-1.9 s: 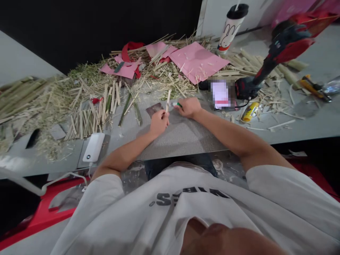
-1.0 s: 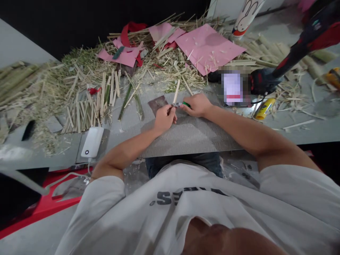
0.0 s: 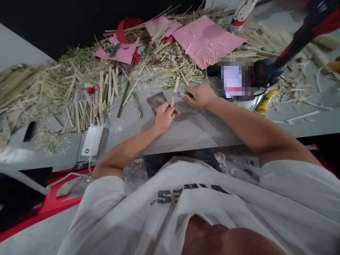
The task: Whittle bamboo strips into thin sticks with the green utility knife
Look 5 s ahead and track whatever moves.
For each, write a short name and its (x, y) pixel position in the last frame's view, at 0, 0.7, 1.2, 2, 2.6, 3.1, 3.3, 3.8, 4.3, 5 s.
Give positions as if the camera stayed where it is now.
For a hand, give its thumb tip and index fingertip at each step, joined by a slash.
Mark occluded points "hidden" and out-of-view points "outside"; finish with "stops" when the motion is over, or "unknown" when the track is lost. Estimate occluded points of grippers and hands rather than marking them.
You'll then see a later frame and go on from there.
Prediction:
pale bamboo strip: (174, 96) (169, 96) (169, 100) (170, 100) (176, 103) (171, 103) (170, 108) (171, 111) (176, 115) (156, 92)
green utility knife: (189, 94) (183, 93) (181, 98) (184, 94) (207, 73) (186, 97) (183, 101) (187, 91) (191, 86) (183, 98)
left hand: (173, 105)/(176, 106) (168, 102)/(172, 109) (169, 105)/(172, 108) (171, 101)/(172, 110) (177, 109)/(180, 115) (173, 103)/(176, 108) (171, 104)/(174, 110) (175, 109)/(176, 116) (181, 110)/(183, 116) (169, 97)/(173, 100)
right hand: (181, 96)/(187, 97) (176, 94)/(185, 94) (175, 100)/(183, 99) (176, 96)/(184, 98) (199, 69)/(204, 79) (179, 99)/(188, 99) (176, 102)/(185, 102) (181, 87)/(191, 92) (179, 93)/(189, 95) (172, 101)/(183, 108)

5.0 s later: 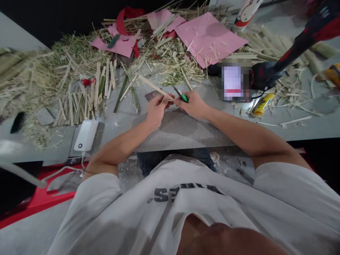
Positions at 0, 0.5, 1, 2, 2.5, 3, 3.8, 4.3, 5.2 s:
pale bamboo strip: (156, 88) (168, 91) (174, 94) (172, 93) (171, 93) (171, 92) (172, 93) (176, 96) (172, 94)
green utility knife: (183, 96) (185, 97) (183, 98) (194, 83) (180, 102) (181, 98) (181, 92) (182, 95) (182, 100)
left hand: (169, 94)/(173, 98) (172, 98)/(174, 104) (175, 103)/(175, 110) (174, 101)/(176, 107) (173, 104)/(175, 108) (174, 103)/(176, 108) (176, 107)/(178, 113) (177, 105)/(180, 109) (173, 101)/(176, 109)
right hand: (172, 99)/(182, 106) (183, 101)/(186, 101) (183, 100)/(184, 98) (194, 86)/(196, 85) (177, 103)/(183, 101) (179, 97)/(184, 99) (185, 93)/(184, 91) unknown

